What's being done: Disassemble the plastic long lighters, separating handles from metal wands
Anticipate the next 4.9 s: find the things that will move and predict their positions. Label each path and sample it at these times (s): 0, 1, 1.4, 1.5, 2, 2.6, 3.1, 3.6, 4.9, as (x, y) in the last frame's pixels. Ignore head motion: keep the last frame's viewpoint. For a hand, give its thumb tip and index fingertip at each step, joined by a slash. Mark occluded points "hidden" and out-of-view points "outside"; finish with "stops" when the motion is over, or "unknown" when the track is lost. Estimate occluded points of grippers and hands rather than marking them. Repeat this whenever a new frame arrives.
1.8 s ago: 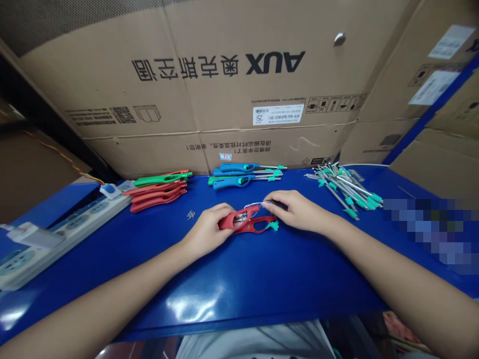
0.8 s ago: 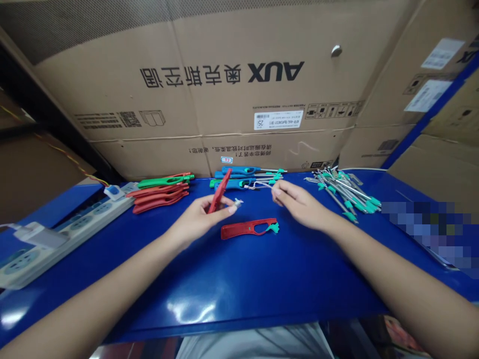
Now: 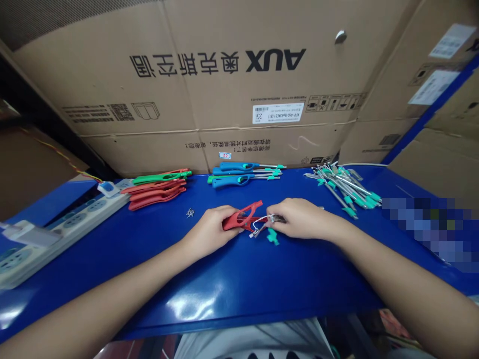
red lighter handle shell: (241, 217) (235, 215) (234, 215) (234, 216) (236, 216) (192, 216) (147, 209) (145, 213) (145, 213)
red lighter handle half: (253, 226) (239, 220) (239, 220) (238, 220) (239, 220) (196, 219) (151, 212) hidden hidden
metal lighter wand with teal fittings: (283, 216) (314, 183) (324, 178) hidden hidden hidden hidden hidden hidden
blue lighter handle shell: (231, 182) (231, 182) (231, 182) (231, 182) (231, 182) (231, 182) (247, 217) (249, 235) (245, 228)
metal lighter wand with teal fittings: (265, 177) (265, 177) (265, 177) (265, 177) (265, 177) (277, 191) (288, 206) (303, 241) (289, 217)
green lighter handle shell: (212, 178) (212, 178) (212, 178) (212, 178) (212, 178) (212, 178) (236, 192) (241, 210) (241, 210)
metal lighter wand with teal fittings: hidden hidden hidden hidden hidden hidden (270, 202) (289, 200) (289, 200)
left hand: (244, 228)/(244, 223) (235, 226)/(236, 211) (233, 227)/(233, 214) (233, 227)/(232, 217) (233, 226)/(237, 209) (181, 224)/(187, 218) (139, 218)/(142, 209) (237, 243)/(243, 220) (243, 234)/(252, 222)
right hand: (268, 224)/(277, 225) (302, 186)/(306, 184) (305, 183)/(304, 173) (297, 187)/(294, 180) (280, 190)/(278, 176) (263, 185)/(252, 178) (282, 207)/(279, 210) (279, 233)/(274, 221) (250, 241)/(258, 223)

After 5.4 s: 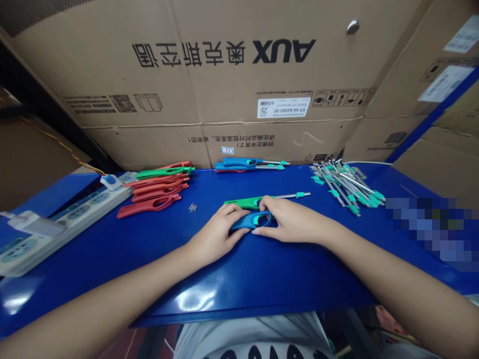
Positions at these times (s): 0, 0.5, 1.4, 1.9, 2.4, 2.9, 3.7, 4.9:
blue lighter handle shell: (250, 220) (227, 185) (221, 189) (234, 198) (247, 223) (237, 234) (152, 196) (145, 199)
blue lighter handle half: hidden (249, 224) (249, 224) (249, 224) (252, 226) (240, 237) (155, 199) hidden
metal lighter wand with teal fittings: (288, 216) (277, 209) (292, 189) (310, 169) (335, 168) hidden hidden hidden
green lighter handle shell: (243, 203) (243, 203) (243, 203) (243, 203) (243, 203) (244, 206) (247, 217) (250, 224)
metal lighter wand with teal fittings: (290, 196) (290, 196) (290, 196) (290, 196) (290, 196) (292, 206) (295, 222) (294, 221)
left hand: (249, 229)/(255, 217) (236, 204)/(233, 198) (231, 198)/(231, 197) (238, 215)/(241, 198) (240, 229)/(250, 220) (224, 240)/(235, 230) (164, 198)/(156, 182) (252, 231)/(256, 219)
right hand: (257, 233)/(263, 215) (262, 207)/(267, 214) (274, 193)/(277, 198) (293, 166)/(294, 171) (317, 166)/(315, 165) (259, 213)/(259, 205) (259, 234)/(264, 216) (258, 238)/(264, 219)

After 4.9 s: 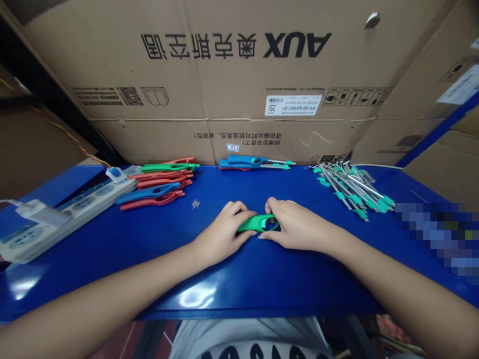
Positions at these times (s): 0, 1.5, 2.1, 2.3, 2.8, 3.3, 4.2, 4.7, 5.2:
green lighter handle shell: (256, 223) (238, 205) (224, 182) (236, 195) (249, 218) (248, 228) (222, 236) (146, 190) (146, 187)
green lighter handle half: hidden (260, 225) (260, 225) (260, 225) (260, 225) (252, 232) (224, 240) (146, 192) hidden
metal lighter wand with teal fittings: (299, 222) (282, 203) (287, 191) (276, 209) (286, 204) (345, 168) hidden hidden hidden
blue lighter handle shell: (246, 160) (246, 160) (246, 160) (246, 160) (246, 160) (246, 160) (247, 185) (242, 208) (246, 214)
metal lighter wand with teal fittings: (281, 163) (281, 163) (281, 163) (281, 163) (281, 163) (281, 163) (282, 170) (289, 205) (294, 216)
left hand: (255, 231)/(260, 219) (240, 207)/(236, 209) (247, 201)/(243, 199) (262, 213)/(258, 208) (249, 229)/(256, 214) (243, 238)/(255, 231) (198, 246)/(216, 236) (145, 198)/(149, 185) (199, 202)/(203, 189)
right hand: (261, 237)/(268, 219) (271, 205)/(277, 209) (275, 193)/(280, 200) (258, 215)/(258, 205) (267, 210)/(274, 205) (335, 168)/(338, 165) (263, 181)/(259, 177) (266, 208)/(263, 207) (268, 218)/(267, 214)

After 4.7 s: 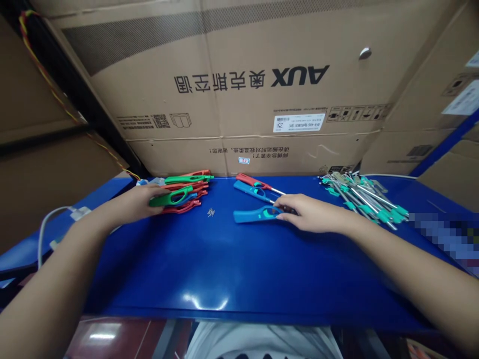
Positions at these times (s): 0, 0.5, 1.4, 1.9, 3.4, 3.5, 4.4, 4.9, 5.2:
blue lighter handle shell: (256, 214) (259, 220) (272, 232) (269, 233) (262, 208) (261, 207) (261, 216) (252, 204) (261, 220)
metal lighter wand with teal fittings: (298, 210) (302, 221) (311, 231) (315, 228) (307, 234) (306, 234) (308, 209) (296, 212) (301, 220)
left hand: (169, 206)/(173, 195) (217, 209)/(220, 198) (263, 239)/(266, 229) (267, 242)/(270, 230) (265, 221)/(260, 215) (264, 218)/(258, 213) (251, 219)/(252, 220) (271, 215)/(267, 220) (265, 234)/(265, 221)
right hand: (277, 216)/(274, 215) (279, 226)/(278, 222) (270, 246)/(276, 230) (274, 250)/(279, 230) (288, 235)/(285, 235) (290, 233)/(286, 236) (295, 208)/(302, 217) (268, 226)/(274, 219) (275, 225)/(277, 227)

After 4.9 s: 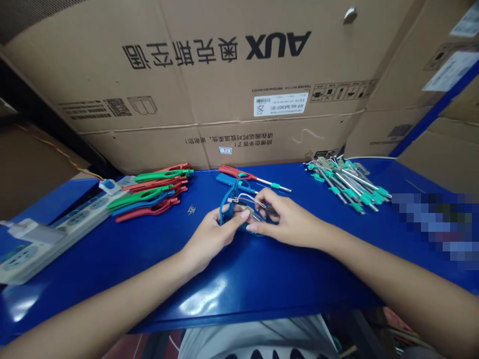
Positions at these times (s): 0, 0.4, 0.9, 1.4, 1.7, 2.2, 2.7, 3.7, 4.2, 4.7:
blue lighter handle shell: (228, 201) (242, 217) (236, 215) (246, 219) (248, 223) (191, 182) (141, 183) (141, 189) stops
blue lighter handle half: (252, 227) (252, 227) (252, 227) (249, 225) (248, 228) (191, 185) (142, 185) hidden hidden hidden
metal lighter wand with teal fittings: (271, 212) (282, 217) (291, 190) (339, 163) hidden hidden hidden hidden hidden hidden
blue lighter handle shell: (233, 182) (233, 182) (233, 182) (233, 182) (233, 182) (243, 190) (239, 205) (249, 223) (252, 228) (250, 213)
metal lighter wand with teal fittings: (265, 197) (265, 197) (265, 197) (265, 197) (265, 197) (281, 200) (283, 203) (297, 217) (300, 225) (290, 218)
left hand: (253, 211)/(250, 214) (250, 230)/(249, 216) (241, 231)/(242, 215) (240, 227)/(249, 213) (242, 233)/(249, 219) (189, 193)/(194, 181) (149, 185)/(144, 178) (247, 229)/(252, 217) (252, 236)/(254, 225) (247, 224)/(248, 212)
right hand: (250, 222)/(257, 213) (259, 220)/(262, 221) (277, 192)/(281, 193) (333, 165)/(336, 165) (284, 180)/(284, 173) (292, 205)/(288, 204) (280, 201)/(288, 210) (260, 235)/(265, 215) (259, 245)/(266, 221) (262, 221)/(266, 219)

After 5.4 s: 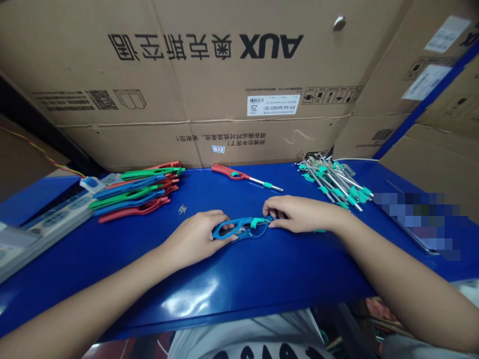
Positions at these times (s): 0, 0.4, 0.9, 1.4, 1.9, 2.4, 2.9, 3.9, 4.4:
blue lighter handle shell: (232, 228) (235, 229) (234, 224) (223, 211) (222, 210) (215, 195) (221, 203) (242, 232) (152, 181)
blue lighter handle half: (253, 230) (253, 230) (253, 230) (253, 230) (253, 230) (253, 230) (253, 230) (246, 235) (151, 184)
metal lighter wand with teal fittings: (288, 223) (289, 224) (284, 214) (280, 205) (286, 196) (274, 205) (277, 218) hidden hidden
red long lighter: (236, 175) (236, 175) (236, 175) (236, 175) (236, 175) (236, 175) (236, 175) (235, 176) (257, 198)
left hand: (237, 236)/(230, 234) (231, 228)/(232, 227) (231, 223)/(231, 224) (234, 216)/(234, 214) (231, 214)/(231, 218) (239, 202)/(237, 207) (243, 211)/(245, 206) (231, 239)/(248, 218) (147, 193)/(150, 180)
right hand: (271, 226)/(267, 220) (277, 223)/(270, 222) (261, 219)/(262, 217) (259, 203)/(267, 212) (259, 198)/(269, 208) (255, 204)/(260, 217) (257, 201)/(262, 215) (270, 191)/(267, 189) (260, 216)/(262, 199)

